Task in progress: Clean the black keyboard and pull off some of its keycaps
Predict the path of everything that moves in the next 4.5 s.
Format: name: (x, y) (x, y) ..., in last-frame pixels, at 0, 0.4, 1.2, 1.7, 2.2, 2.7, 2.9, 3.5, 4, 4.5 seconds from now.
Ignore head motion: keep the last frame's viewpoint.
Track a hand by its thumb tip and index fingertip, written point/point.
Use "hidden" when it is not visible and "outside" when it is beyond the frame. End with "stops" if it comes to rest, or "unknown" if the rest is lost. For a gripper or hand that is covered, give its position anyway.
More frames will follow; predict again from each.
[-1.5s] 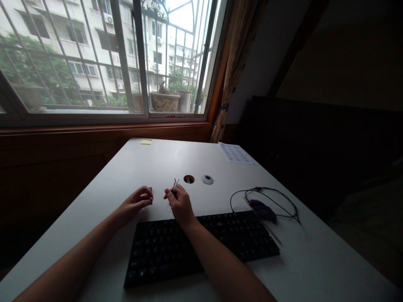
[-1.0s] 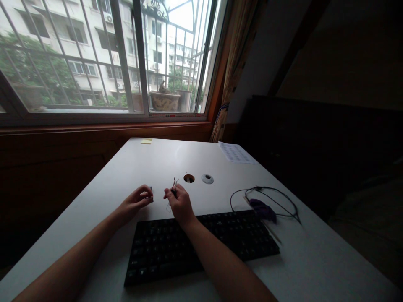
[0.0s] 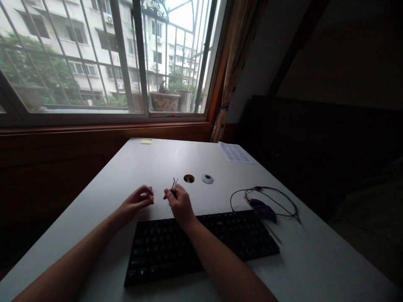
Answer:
wire keycap puller: (173, 190) (173, 191) (175, 188) (173, 188) (173, 191) (164, 200) (164, 200) (169, 194) (165, 181) (165, 183)
black keycap: (152, 198) (152, 198) (153, 200) (153, 200) (150, 197) (152, 200) (153, 201) (157, 197) (158, 189) (157, 190)
left hand: (154, 200)/(150, 197) (153, 200)/(151, 197) (153, 200)/(150, 195) (153, 201)/(150, 197) (150, 196)/(146, 193) (151, 200)/(148, 196) (152, 203)/(148, 198) (136, 183)/(134, 185) (144, 189)/(143, 186) (145, 192)/(145, 188)
right hand: (166, 190)/(164, 199) (166, 190)/(164, 199) (169, 189)/(166, 191) (168, 189)/(164, 193) (166, 192)/(162, 192) (154, 207)/(151, 197) (154, 207)/(152, 200) (158, 200)/(158, 195) (159, 191)/(158, 187) (160, 191)/(157, 187)

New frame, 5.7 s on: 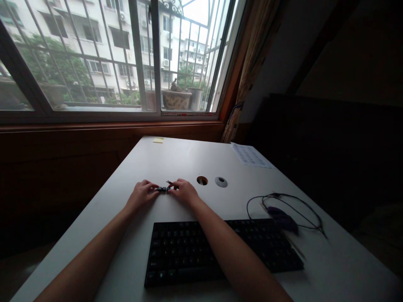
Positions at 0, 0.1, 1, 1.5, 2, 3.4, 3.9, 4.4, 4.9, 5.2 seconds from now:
wire keycap puller: (174, 185) (174, 186) (173, 185) (173, 185) (173, 185) (175, 185) (188, 180) (186, 208) (186, 204) (185, 204)
left hand: (158, 192)/(158, 188) (158, 192)/(158, 188) (158, 191)/(158, 189) (158, 191)/(158, 189) (157, 191)/(158, 189) (158, 191)/(157, 187) (153, 186)/(151, 182) (154, 189)/(151, 194) (156, 192)/(153, 198) (157, 194)/(154, 199)
right hand: (169, 191)/(168, 187) (169, 191)/(168, 187) (169, 191)/(168, 187) (169, 191)/(168, 187) (169, 191)/(168, 187) (169, 189)/(168, 185) (182, 174)/(178, 186) (177, 205)/(178, 213) (179, 200)/(179, 211) (178, 201)/(179, 212)

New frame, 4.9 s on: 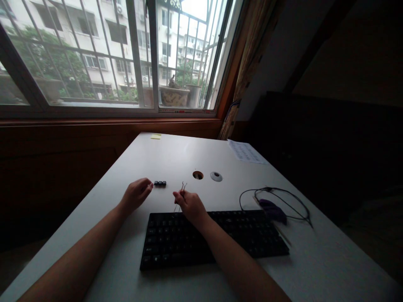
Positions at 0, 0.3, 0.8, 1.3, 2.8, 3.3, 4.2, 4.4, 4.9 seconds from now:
wire keycap puller: (181, 195) (180, 195) (182, 196) (184, 196) (186, 190) (189, 190) (181, 198) (181, 198) (183, 195)
black keycap: hidden (176, 215) (176, 215) (176, 211) (167, 193) (166, 192) (169, 196) (169, 196) (171, 193)
left hand: (152, 185)/(150, 190) (153, 187)/(151, 192) (153, 187)/(151, 192) (156, 189)/(154, 194) (166, 196)/(165, 191) (166, 197)/(164, 191) (167, 200)/(167, 194) (167, 200)/(167, 193) (150, 180)/(149, 178)
right hand: (174, 192)/(174, 203) (173, 193)/(174, 204) (174, 192)/(175, 204) (179, 189)/(177, 202) (188, 181)/(182, 189) (185, 185)/(180, 189) (171, 200)/(169, 195) (171, 200)/(169, 196) (173, 196)/(171, 193)

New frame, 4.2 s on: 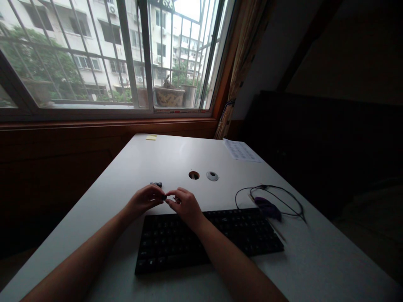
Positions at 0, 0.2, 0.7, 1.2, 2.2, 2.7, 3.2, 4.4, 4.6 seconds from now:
wire keycap puller: (176, 199) (177, 199) (178, 196) (177, 181) (172, 182) (171, 183) (172, 182) (186, 201) (185, 201)
black keycap: (164, 197) (164, 198) (166, 194) (168, 183) (165, 185) stops
left hand: (162, 202)/(162, 195) (162, 202)/(162, 195) (145, 182)/(144, 180) (141, 181)/(140, 178) (143, 182)/(142, 178) (143, 182)/(143, 179) stops
right hand: (167, 201)/(165, 197) (166, 202)/(164, 197) (169, 198)/(167, 194) (171, 184)/(169, 183) (166, 187)/(165, 183) (165, 187)/(164, 183) (165, 186)/(164, 180) (178, 196)/(182, 209) (176, 198)/(180, 210)

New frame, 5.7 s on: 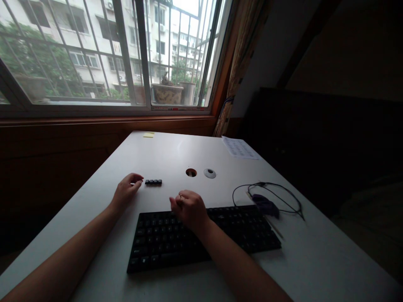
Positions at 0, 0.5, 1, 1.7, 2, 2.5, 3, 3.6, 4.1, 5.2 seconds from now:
wire keycap puller: (179, 202) (181, 198) (180, 197) (173, 194) (173, 197) (174, 196) (174, 195) (178, 190) (179, 191) (180, 198)
black keycap: hidden (172, 212) (170, 205) (159, 196) (158, 199) (156, 198) (157, 197) (156, 194) (156, 193) (161, 200)
left hand: (142, 181)/(142, 181) (143, 182)/(143, 181) (157, 198)/(160, 193) (159, 200)/(160, 196) (160, 203)/(161, 200) (157, 202)/(158, 198) (157, 200)/(157, 194) (157, 197)/(156, 191) (156, 197)/(156, 193) (162, 206)/(160, 200)
right hand: (170, 199)/(177, 210) (177, 189)/(182, 204) (178, 188)/(183, 203) (174, 190)/(173, 202) (175, 192)/(174, 205) (175, 191)/(176, 205) (176, 190)/(176, 205) (180, 185)/(182, 199) (180, 186)/(180, 198) (170, 199)/(169, 196)

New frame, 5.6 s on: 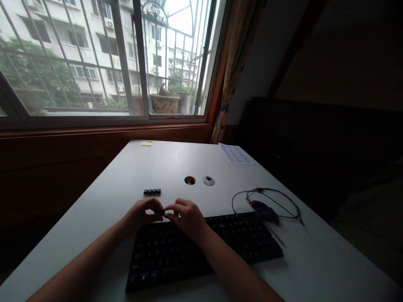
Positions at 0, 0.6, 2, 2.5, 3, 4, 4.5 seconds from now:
wire keycap puller: (176, 213) (178, 210) (174, 188) stops
black keycap: (162, 212) (165, 209) (166, 190) (164, 191) stops
left hand: (163, 218)/(161, 212) (162, 214)/(163, 210) (163, 229)/(164, 225) (163, 229)/(164, 225) (163, 229)/(164, 225) (142, 193)/(142, 189) (145, 194)/(145, 191)
right hand: (166, 216)/(164, 212) (169, 212)/(168, 209) (168, 194)/(167, 189) stops

